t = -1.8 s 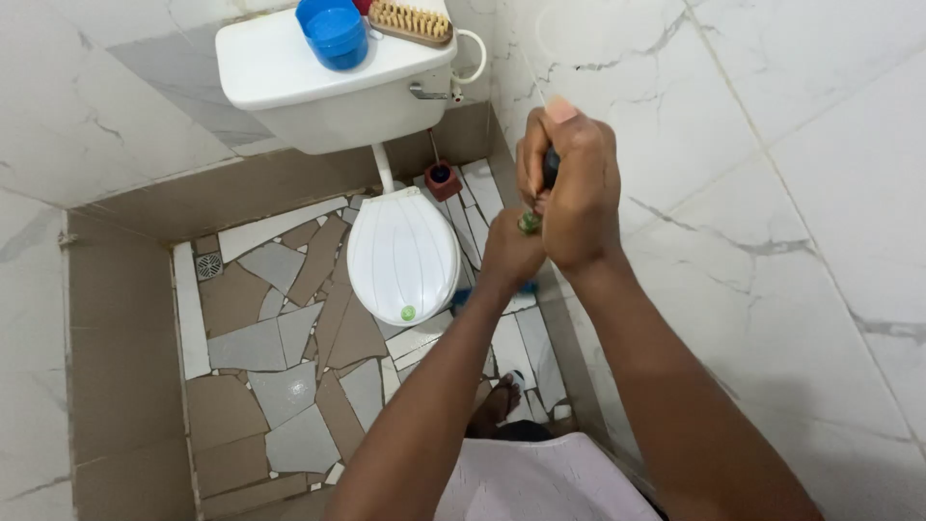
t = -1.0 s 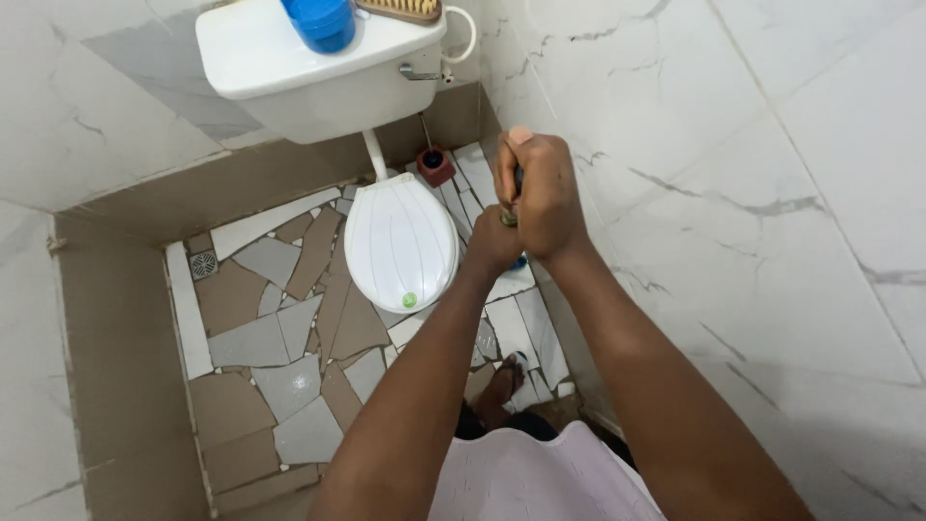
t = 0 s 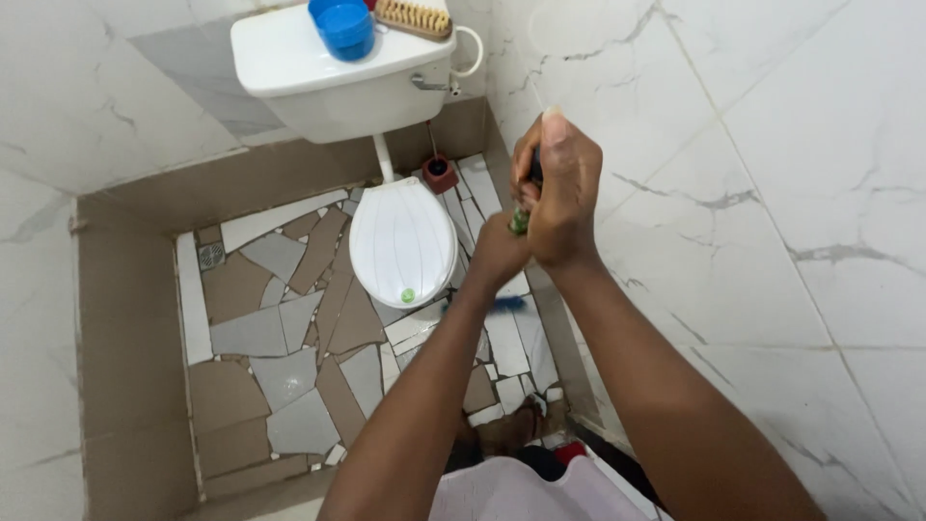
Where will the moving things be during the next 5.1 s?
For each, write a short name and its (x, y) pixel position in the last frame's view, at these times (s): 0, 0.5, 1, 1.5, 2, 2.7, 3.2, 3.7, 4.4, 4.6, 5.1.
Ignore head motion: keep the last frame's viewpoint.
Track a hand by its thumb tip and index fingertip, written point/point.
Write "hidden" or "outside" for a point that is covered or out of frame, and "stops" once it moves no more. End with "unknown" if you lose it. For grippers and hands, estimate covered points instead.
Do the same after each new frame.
long-handled floor brush with blue bristles: (518, 223) (507, 214) (520, 276) (521, 213) (508, 215) (522, 289) (528, 233) (506, 232) (514, 274) (490, 264) (456, 292)
left hand: (547, 226)/(538, 234) (530, 216)/(518, 224) (536, 275)/(519, 279) (544, 211)/(532, 225) (532, 217)/(516, 225) (544, 286)/(525, 295) (553, 234)/(528, 246) (528, 246)/(511, 243) (539, 267)/(521, 294) (502, 256)/(489, 263) (476, 283)/(458, 285)
right hand: (565, 123)/(528, 176) (525, 130)/(513, 184) (550, 199)/(535, 249) (562, 123)/(536, 175) (531, 128)/(518, 180) (548, 223)/(536, 272) (569, 137)/(536, 183) (526, 165)/(515, 217) (548, 182)/(526, 234) (520, 192)/(504, 236) (459, 231)/(458, 274)

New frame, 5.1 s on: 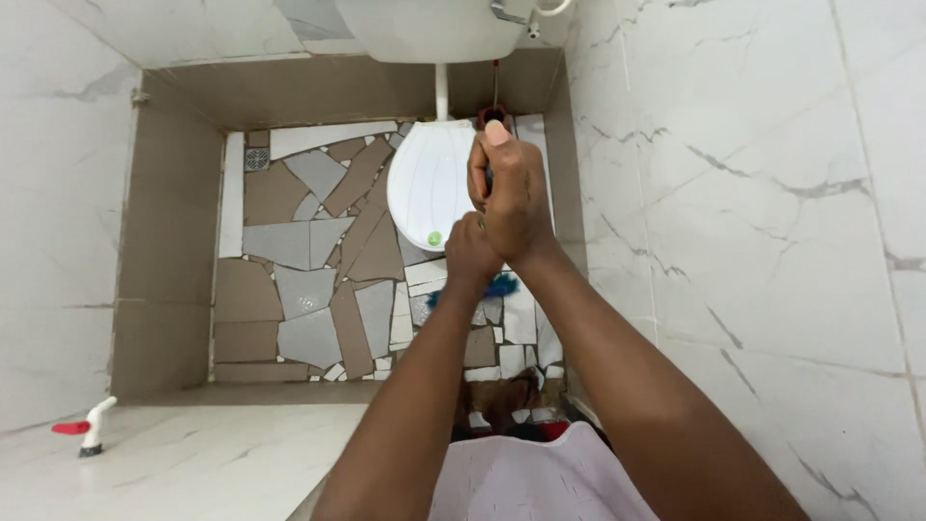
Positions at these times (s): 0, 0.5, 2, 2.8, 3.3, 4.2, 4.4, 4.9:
long-handled floor brush with blue bristles: (482, 223) (463, 247) (348, 251) (377, 291) (331, 295) (371, 334) (373, 328) (286, 323)
left hand: (504, 226)/(486, 225) (487, 244)/(470, 240) (386, 216)/(382, 233) (402, 274)/(406, 291) (377, 261)/(368, 280) (403, 308)/(408, 331) (410, 302)/(413, 331) (323, 285)/(326, 297)
right hand: (503, 136)/(490, 191) (468, 148)/(462, 215) (278, 182)/(298, 236) (311, 223)/(337, 269) (235, 236)/(275, 289) (273, 281)/(316, 329) (284, 271)/(322, 320) (183, 315)/(240, 347)

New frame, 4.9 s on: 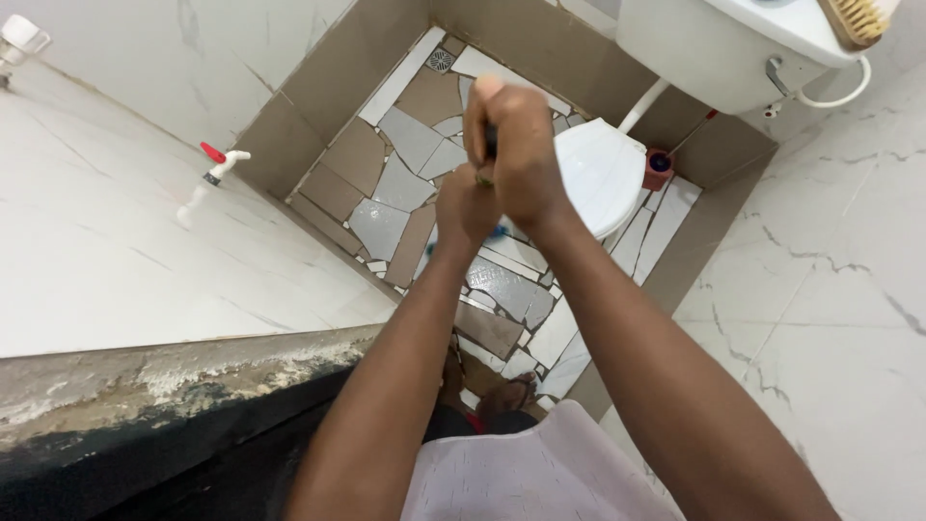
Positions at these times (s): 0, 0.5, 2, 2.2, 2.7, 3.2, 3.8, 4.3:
long-handled floor brush with blue bristles: (483, 178) (492, 209) (459, 187) (469, 199) (449, 180) (403, 203) (442, 223) (442, 196)
left hand: (501, 177)/(491, 189) (511, 212)/(498, 226) (485, 186)/(476, 191) (490, 203)/(482, 213) (474, 187)/(470, 194) (423, 198)/(414, 200) (459, 211)/(452, 233) (472, 186)/(465, 200)
right hand: (501, 96)/(489, 158) (497, 103)/(491, 166) (432, 118)/(451, 159) (433, 111)/(455, 155) (401, 68)/(435, 128) (378, 162)/(402, 186) (397, 150)/(435, 192) (377, 106)/(424, 153)

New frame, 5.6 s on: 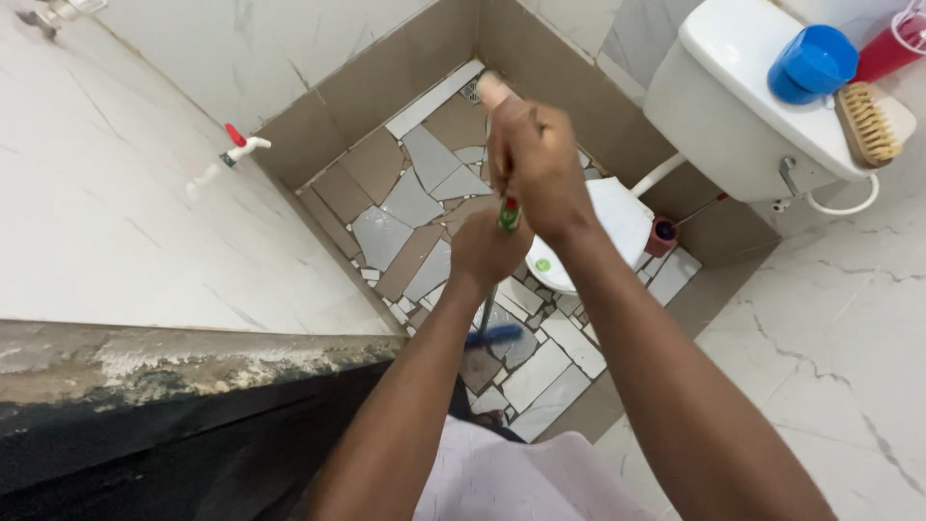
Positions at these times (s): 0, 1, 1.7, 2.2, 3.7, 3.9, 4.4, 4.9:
long-handled floor brush with blue bristles: (508, 219) (446, 40) outside outside outside outside outside outside
left hand: (521, 223)/(509, 242) (466, 57)/(458, 79) outside/(423, 13) outside outside outside/(291, 14) outside/(305, 27) outside
right hand: (512, 103)/(509, 169) outside outside outside outside outside outside outside

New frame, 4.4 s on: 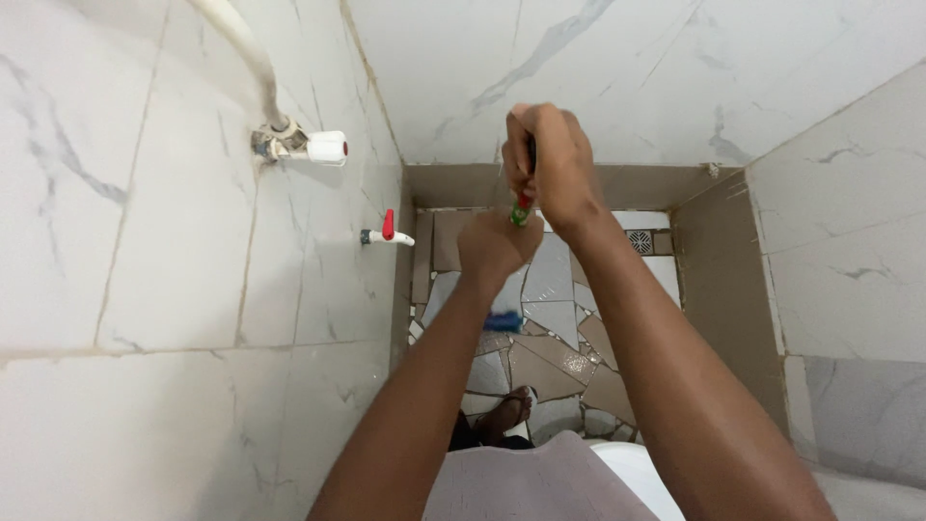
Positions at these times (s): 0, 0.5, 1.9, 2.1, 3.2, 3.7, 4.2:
long-handled floor brush with blue bristles: (519, 216) (486, 173) (477, 210) (460, 201) (492, 266) (537, 243) (560, 291)
left hand: (534, 221)/(520, 241) (515, 164)/(502, 184) (496, 201)/(487, 222) (484, 190)/(476, 199) (505, 253)/(494, 279) (563, 233)/(547, 241) (567, 275)/(554, 293)
right hand: (527, 109)/(534, 168) (505, 67)/(503, 134) (462, 89)/(487, 165) (451, 140)/(471, 195) (488, 165)/(510, 223) (548, 191)/(567, 242) (573, 209)/(599, 260)

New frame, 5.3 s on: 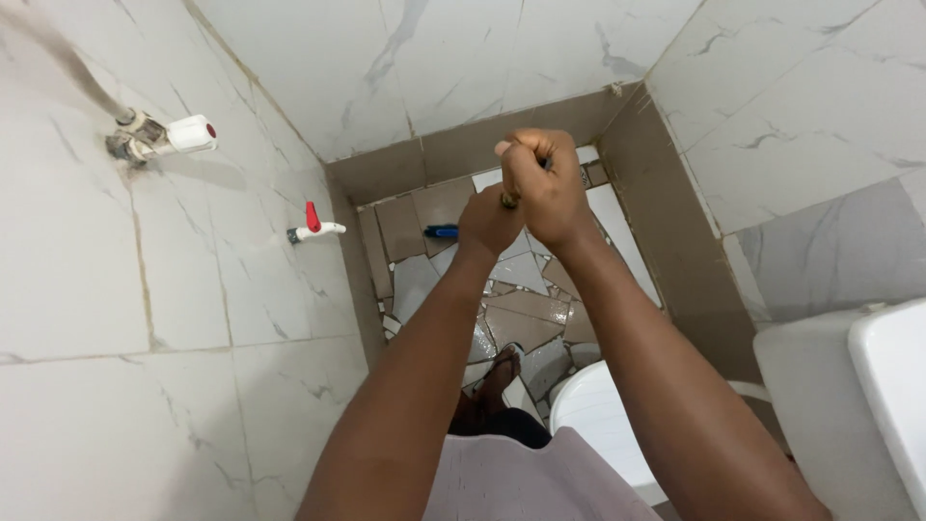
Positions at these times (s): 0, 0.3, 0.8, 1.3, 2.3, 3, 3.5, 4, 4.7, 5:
long-handled floor brush with blue bristles: (509, 201) (519, 214) (545, 208) (546, 188) (645, 145) (665, 154) (717, 154) (723, 64) (710, 49) (735, 53)
left hand: (525, 198)/(515, 209) (532, 211)/(515, 238) (551, 206)/(531, 227) (565, 186)/(550, 198) (639, 150)/(613, 182) (666, 167)/(643, 167) (702, 174)/(670, 191) (716, 97)/(703, 96) (708, 101)/(721, 85) (729, 102)/(697, 124)
right hand: (504, 147)/(532, 183) (516, 132)/(546, 177) (557, 95)/(583, 145) (551, 137)/(580, 172) (698, 34)/(732, 80) (704, 67)/(737, 105) (795, 34)/(808, 72) outside/(808, 8) outside outside

